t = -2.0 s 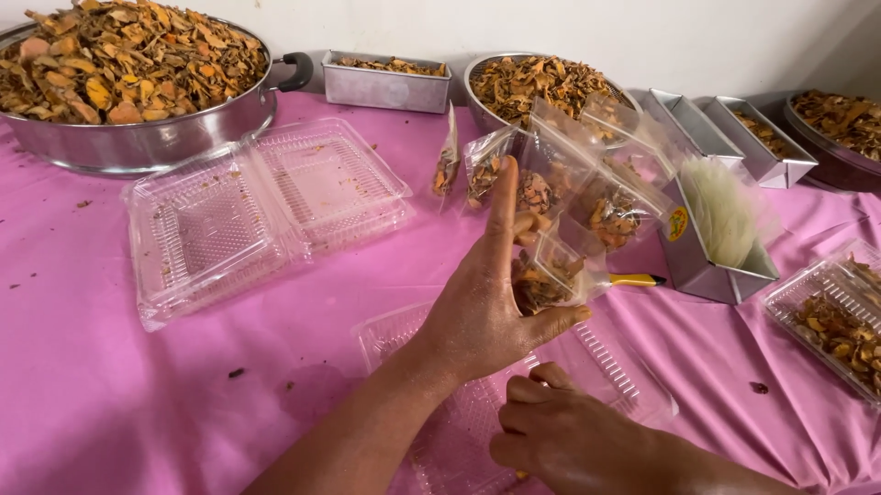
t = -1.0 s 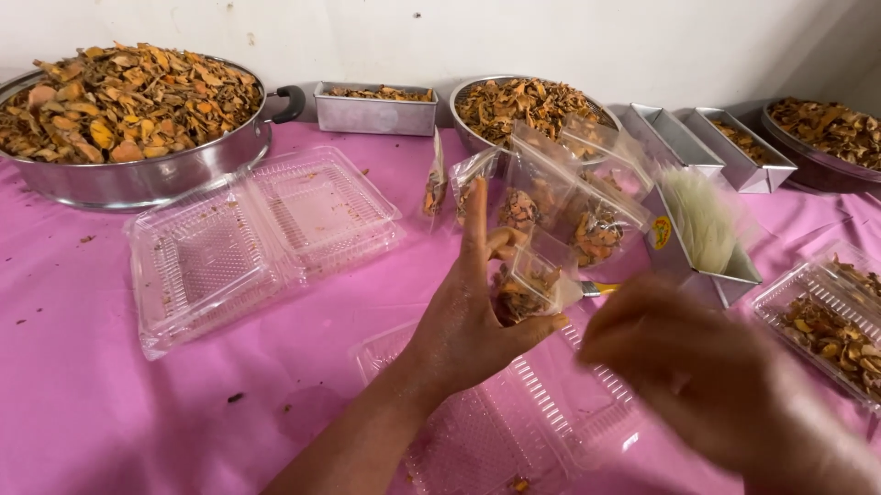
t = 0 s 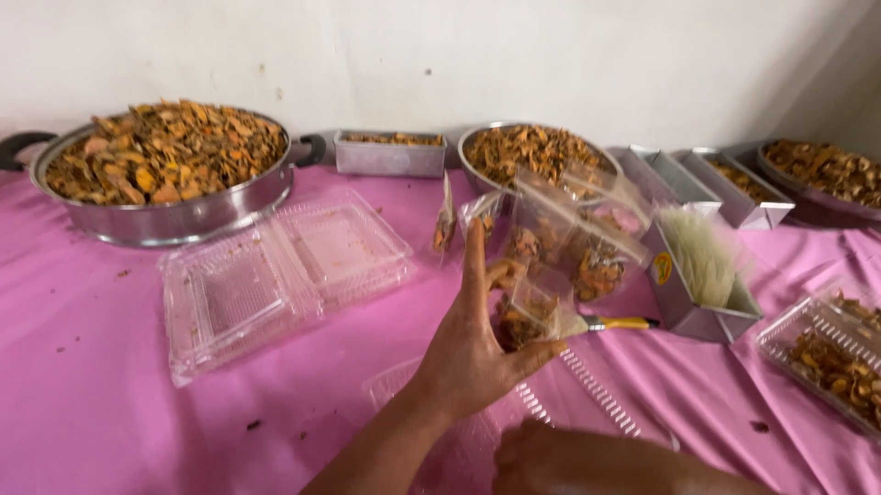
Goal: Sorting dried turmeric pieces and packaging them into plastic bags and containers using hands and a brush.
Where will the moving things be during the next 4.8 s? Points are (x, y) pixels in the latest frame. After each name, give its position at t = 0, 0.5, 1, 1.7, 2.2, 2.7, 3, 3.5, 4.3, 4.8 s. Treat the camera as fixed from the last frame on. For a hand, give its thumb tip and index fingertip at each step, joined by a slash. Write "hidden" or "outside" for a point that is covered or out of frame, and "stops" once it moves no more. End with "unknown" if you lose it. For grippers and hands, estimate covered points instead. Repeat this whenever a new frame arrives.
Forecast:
small zip bag of dried turmeric: (529, 313) (532, 317) (538, 317) (535, 323) (529, 311) (525, 330) (526, 330) (526, 329) (539, 334) (528, 329)
left hand: (565, 349)/(468, 226) (566, 351)/(471, 228) (572, 354)/(475, 229) (568, 354)/(471, 225) (540, 327)/(464, 223) (510, 306)/(525, 293) (514, 303)/(531, 291) (512, 304)/(526, 291) (528, 316)/(544, 309) (516, 310)/(527, 305)
right hand: outside outside outside (570, 298)/(553, 277) (565, 288)/(546, 281) (552, 331)/(530, 320) (557, 326)/(531, 300) (563, 332)/(534, 318) (558, 348)/(520, 344) (560, 342)/(536, 335)

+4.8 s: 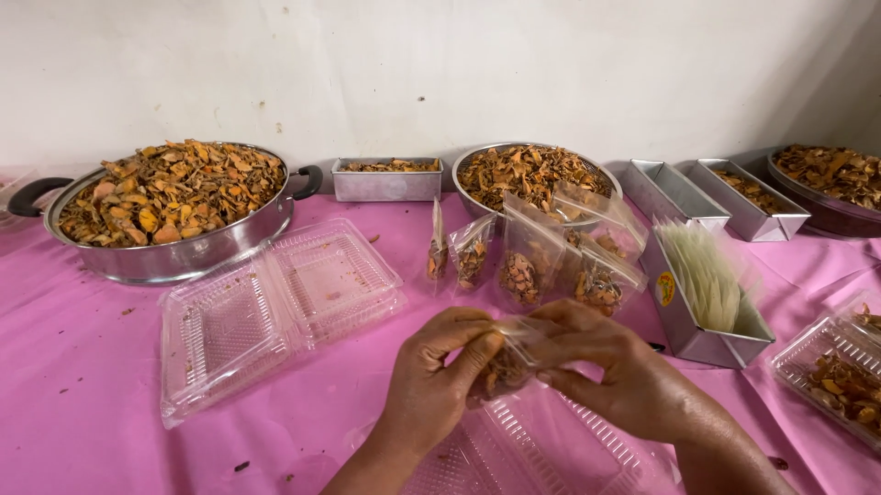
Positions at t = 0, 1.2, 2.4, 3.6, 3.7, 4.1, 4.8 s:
small zip bag of dried turmeric: (507, 362) (516, 377) (525, 373) (518, 366) (515, 364) (522, 375) (519, 364)
left hand: (493, 342)/(505, 336) (509, 346)/(504, 346) (512, 349)/(520, 340) (499, 341)/(500, 328) (497, 340)/(501, 328) (505, 344)/(510, 335) (495, 338)/(508, 330)
right hand: (540, 375)/(515, 367) (532, 354)/(537, 338) (541, 351)/(558, 322) (545, 350)/(545, 315) (534, 358)/(529, 335) (528, 355)/(527, 343) (547, 347)/(527, 325)

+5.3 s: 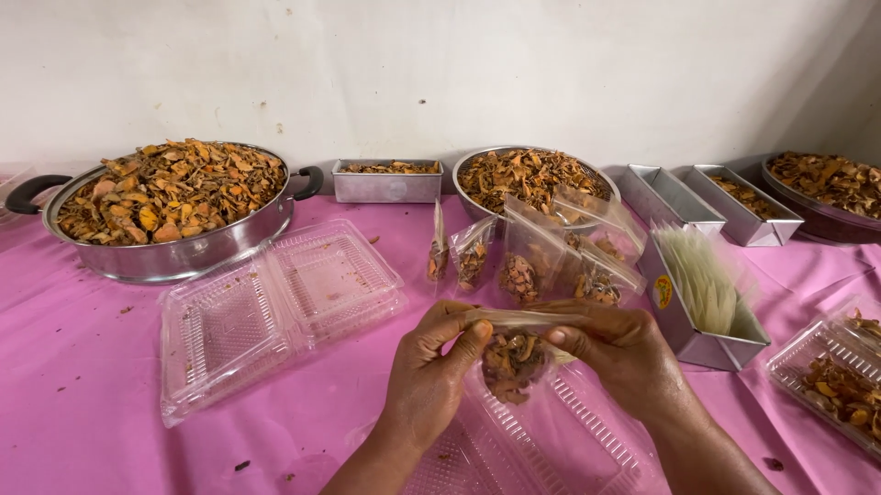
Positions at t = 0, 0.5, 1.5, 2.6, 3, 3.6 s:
small zip bag of dried turmeric: (516, 356) (522, 343) (562, 283) (710, 241) (638, 256) (626, 266)
left hand: (485, 328)/(502, 321) (486, 328)/(497, 313) (499, 343)/(493, 311) (475, 337)/(474, 295) (468, 334)/(471, 288) (453, 331)/(464, 289)
right hand: (550, 335)/(534, 314) (561, 318)/(550, 305) (614, 295)/(609, 287) (759, 242)/(756, 240) (662, 271)/(664, 265) (538, 400)/(523, 385)

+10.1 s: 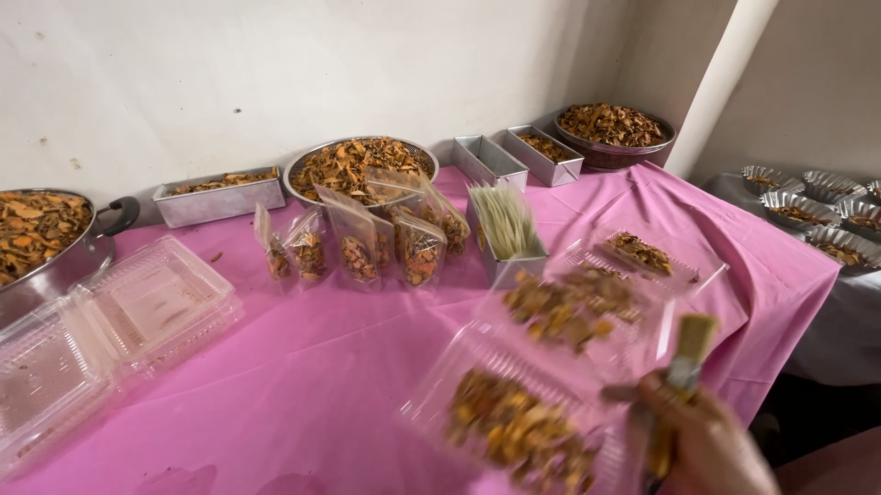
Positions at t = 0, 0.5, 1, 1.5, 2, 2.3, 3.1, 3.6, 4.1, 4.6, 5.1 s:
yellow-handled brush: (674, 392) (500, 464) (421, 413) (342, 363) (337, 363) (361, 396) (388, 382) (486, 380) (504, 399) (516, 401) (476, 405)
clear clamshell container with turmeric pieces: (544, 371) (381, 406) (382, 410) (385, 410) (391, 412) (387, 413) (409, 403) (417, 402) stops
right hand: (651, 377)/(625, 388) (467, 488)/(449, 476) unknown

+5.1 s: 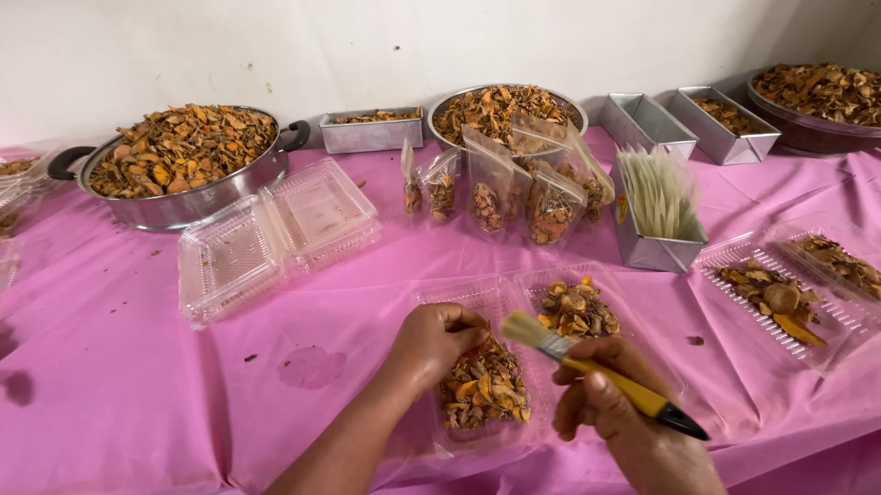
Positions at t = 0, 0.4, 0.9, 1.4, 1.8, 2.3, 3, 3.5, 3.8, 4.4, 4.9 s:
yellow-handled brush: (599, 371) (658, 375) (653, 393) (659, 397) (643, 397) (634, 405) (595, 410) (623, 410) (636, 393) (667, 410) (661, 417)
small clump of turmeric scraps: hidden (466, 309) (472, 312) (386, 331) (302, 349) stops
round orange turmeric slice: hidden hidden hidden hidden hidden hidden (506, 361) (504, 361) (506, 348) (452, 313) (452, 313)
left hand: (487, 332)/(489, 330) (448, 325)/(470, 304) (462, 319)/(467, 325) (319, 331)/(318, 338) (423, 362)/(438, 362) (487, 398)/(487, 404) (486, 375)/(505, 315) (484, 366)/(512, 312) (485, 351)/(503, 302) (473, 355)/(510, 356) (500, 370)/(503, 375)
right hand: (592, 374)/(572, 361) (644, 377)/(632, 357) (637, 397)/(626, 375) (642, 400)/(633, 381) (628, 405)/(619, 383) (622, 414)/(610, 394) (587, 412)/(563, 394) (600, 410)/(578, 390) (615, 391)/(598, 366) (655, 409)/(639, 384) (649, 414)/(632, 388)

